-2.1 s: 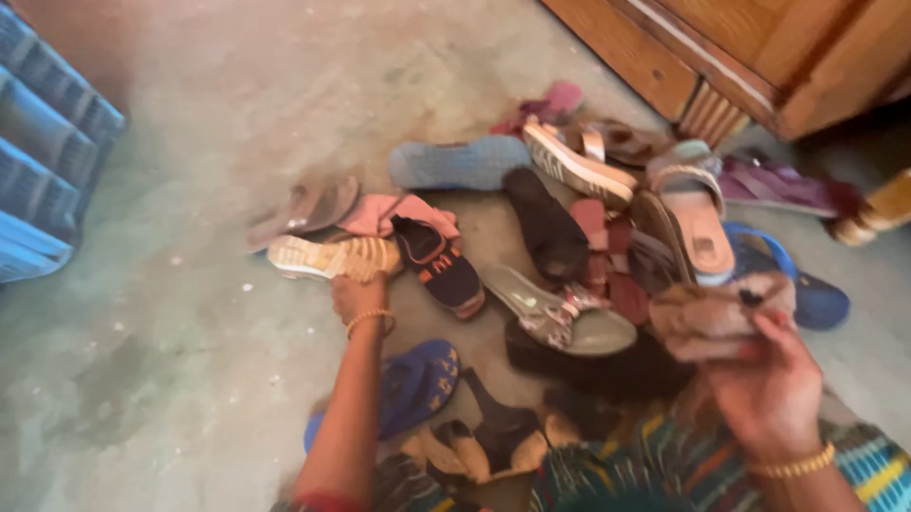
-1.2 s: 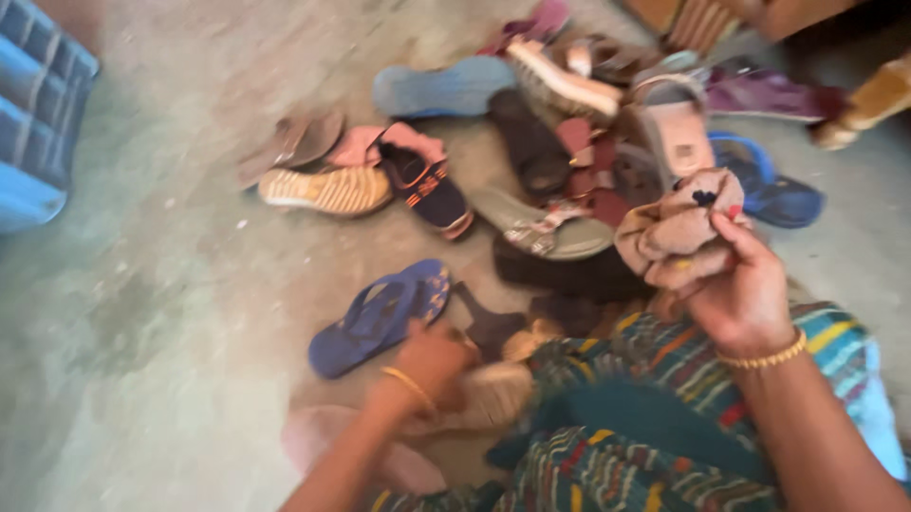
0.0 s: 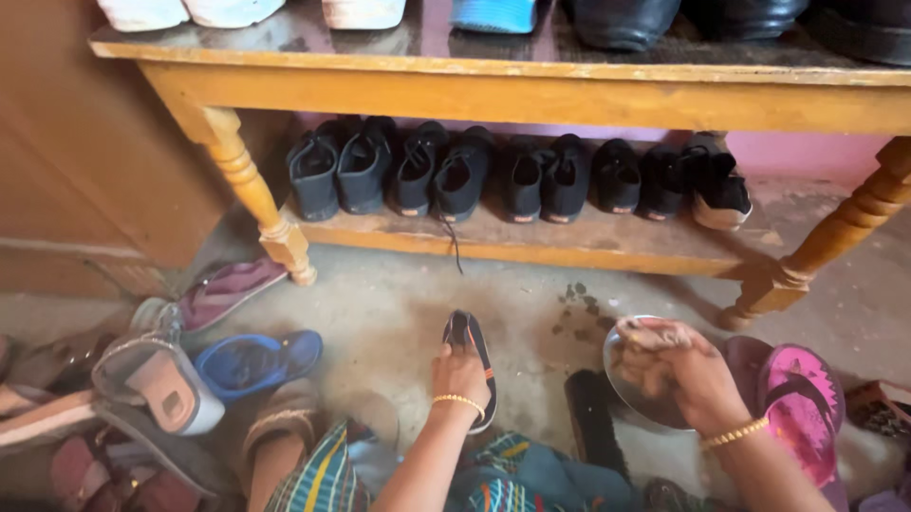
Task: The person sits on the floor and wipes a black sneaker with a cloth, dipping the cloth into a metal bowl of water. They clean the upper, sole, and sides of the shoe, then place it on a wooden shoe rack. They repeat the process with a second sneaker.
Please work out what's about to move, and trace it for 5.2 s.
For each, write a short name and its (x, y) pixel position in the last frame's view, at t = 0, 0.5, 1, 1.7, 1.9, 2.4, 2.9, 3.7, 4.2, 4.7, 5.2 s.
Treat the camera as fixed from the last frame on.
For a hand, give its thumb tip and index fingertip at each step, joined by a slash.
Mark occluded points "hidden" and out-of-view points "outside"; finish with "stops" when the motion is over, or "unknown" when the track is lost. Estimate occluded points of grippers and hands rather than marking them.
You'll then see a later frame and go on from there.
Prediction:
navy sneaker with orange markings: (470, 367) (449, 400) (474, 383) (488, 370) (482, 370) (518, 347) (447, 288) (448, 336) (459, 363) (506, 369) (486, 368)
beige wiping cloth: (648, 356) (657, 357) (668, 346) (665, 364) (659, 348) (550, 317) (490, 358) (597, 326) (627, 366) (540, 357) (521, 352)
left hand: (477, 374)/(463, 335) (455, 388)/(435, 364) (459, 364)/(445, 368) (460, 372)/(464, 364) (471, 382)/(472, 372) (523, 389)/(511, 367) (441, 322)/(443, 329) (463, 355)/(453, 343) (496, 381)/(471, 366) (495, 353)/(487, 358) (472, 371)/(460, 379)
right hand: (647, 340)/(638, 326) (641, 358)/(652, 353) (655, 354)/(657, 352) (647, 350)/(649, 333) (680, 315)/(659, 315) (548, 326)/(541, 310) (495, 357)/(484, 331) (620, 341)/(603, 329) (659, 335)/(632, 324) (556, 363)/(552, 335) (515, 344)/(505, 331)

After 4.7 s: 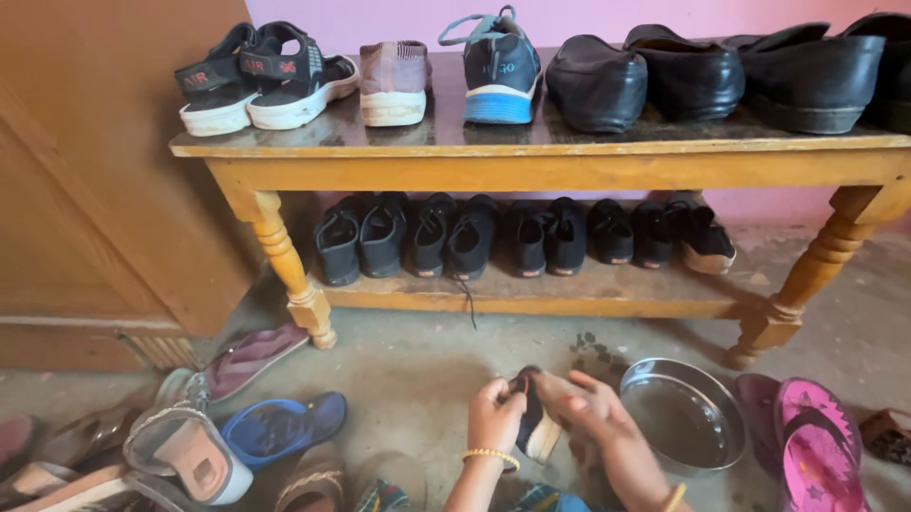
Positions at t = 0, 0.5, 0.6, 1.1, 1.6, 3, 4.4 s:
navy sneaker with orange markings: (531, 417) (512, 412) (481, 408) (526, 427) (496, 415) (492, 400) (544, 356)
beige wiping cloth: (562, 401) (543, 394) (518, 444) (544, 382) (606, 438) (592, 409) (552, 377)
left hand: (519, 401)/(511, 407) (499, 417)/(489, 425) (483, 414)/(475, 420) (505, 420)/(493, 430) (489, 435)/(508, 414) (485, 399)/(481, 405) (495, 382)/(548, 366)
right hand: (577, 405)/(571, 380) (537, 386)/(527, 375) (529, 467)/(517, 448) (537, 390)/(539, 372) (627, 395)/(616, 407) (592, 393)/(580, 386) (546, 379)/(531, 355)

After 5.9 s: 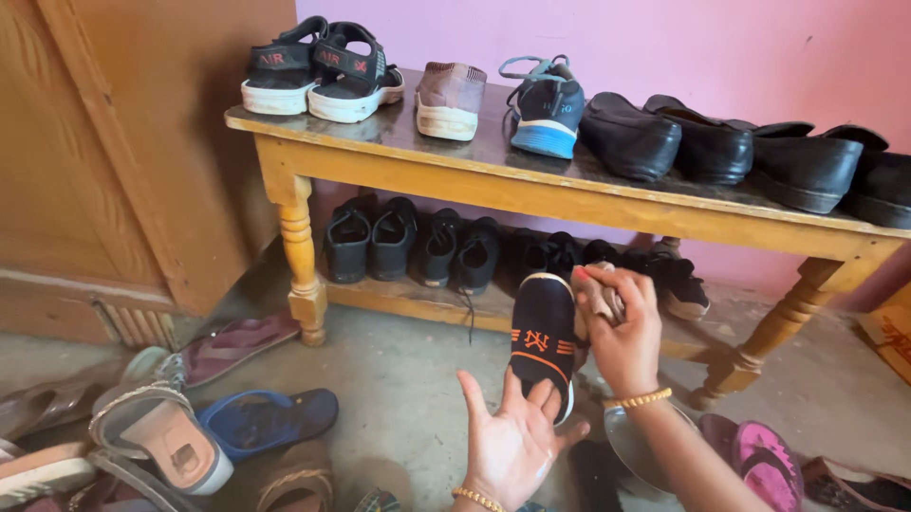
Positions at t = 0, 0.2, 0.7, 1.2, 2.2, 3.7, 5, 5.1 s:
navy sneaker with orange markings: (544, 344) (505, 338) (517, 337) (493, 342) (495, 451) (499, 449) (503, 438) (545, 465)
beige wiping cloth: (595, 294) (546, 405) (558, 404) (509, 379) (589, 433) outside (598, 438) (590, 414)
left hand: (456, 377)/(531, 345) (431, 368)/(503, 334) (435, 370)/(504, 335) (461, 372)/(501, 347) (495, 398)/(488, 421) (517, 401)/(513, 414) (534, 423)/(531, 421) (554, 424)/(550, 420)
right hand: (585, 302)/(590, 277) (549, 405)/(539, 362) (557, 409)/(547, 380) (509, 402)/(515, 353) (611, 428)/(608, 408) (541, 494)/(526, 468) (614, 420)/(611, 407) (599, 422)/(604, 385)

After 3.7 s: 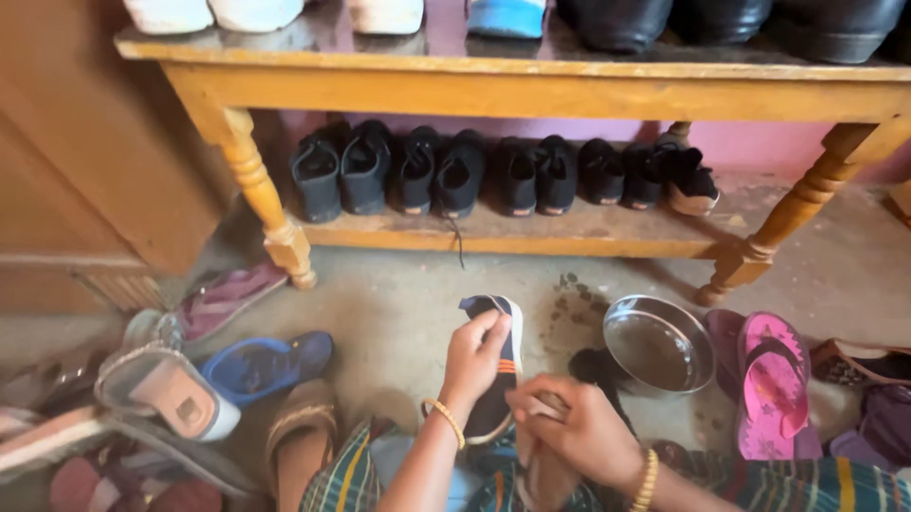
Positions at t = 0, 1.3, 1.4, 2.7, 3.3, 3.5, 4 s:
navy sneaker with orange markings: (492, 370) (501, 355) (542, 379) (517, 372) (513, 340) (496, 343) (478, 368)
beige wiping cloth: (542, 441) (596, 348) (587, 327) (522, 338) (532, 458) (595, 388) (591, 390)
left hand: (508, 321)/(505, 334) (532, 338)/(529, 337) (550, 339)/(546, 335) (508, 302)/(521, 298) (510, 305)/(507, 304) (509, 355)/(522, 346) (482, 378)/(486, 382)
right hand: (533, 411)/(517, 388) (612, 330)/(610, 317) (596, 334)/(601, 296) (550, 331)/(531, 303) (559, 457)/(539, 444) (624, 369)/(606, 371) (604, 367)/(599, 342)

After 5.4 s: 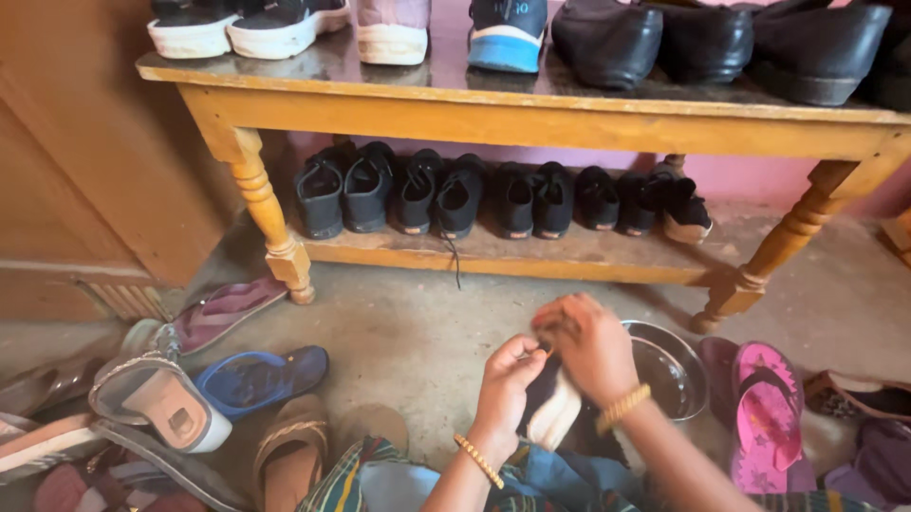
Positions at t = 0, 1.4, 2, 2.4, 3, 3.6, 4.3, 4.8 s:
navy sneaker with orange markings: (552, 398) (514, 392) (543, 352) (532, 332) (533, 344) (550, 317) (552, 314) (517, 338)
beige wiping cloth: (555, 331) (602, 392) (543, 386) (546, 377) (556, 345) (538, 363) (579, 305) (569, 422)
left hand: (540, 354)/(543, 354) (516, 375)/(493, 361) (515, 368)/(492, 356) (513, 345)/(497, 333) (527, 346)/(518, 324) (483, 317)/(525, 311) (474, 316)/(504, 295) (516, 338)/(515, 329)
right hand: (552, 332)/(545, 320) (604, 381)/(609, 355) (546, 427)/(532, 378) (553, 387)/(549, 365) (559, 359)/(548, 327) (537, 374)/(532, 351) (594, 315)/(583, 293) (563, 404)/(548, 390)

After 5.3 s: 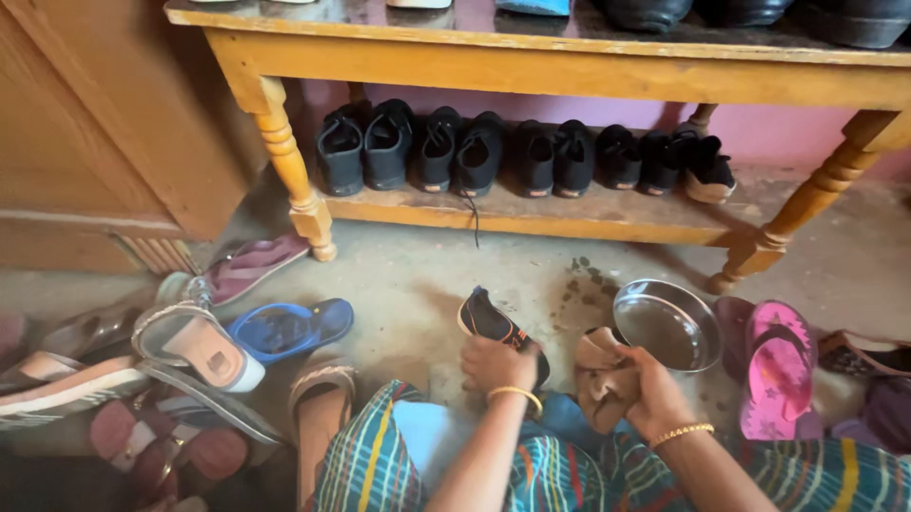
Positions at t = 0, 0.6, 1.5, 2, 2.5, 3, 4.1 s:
navy sneaker with orange markings: (501, 336) (493, 300) (576, 282) (569, 260) (576, 241) (598, 283) (578, 268)
beige wiping cloth: (604, 378) (599, 385) (580, 326) (599, 341) (564, 300) (669, 205) (646, 206)
left hand: (536, 342)/(473, 338) (503, 339)/(465, 312) (569, 352)/(537, 312) (564, 322)/(539, 280) (564, 325)/(555, 283) (580, 357)/(574, 293) (582, 349)/(561, 291)
right hand: (623, 347)/(608, 348) (617, 356)/(607, 355) (597, 336)/(579, 318) (601, 337)/(605, 313) (585, 310)/(578, 282) (681, 204)/(684, 191) (667, 214)/(672, 200)

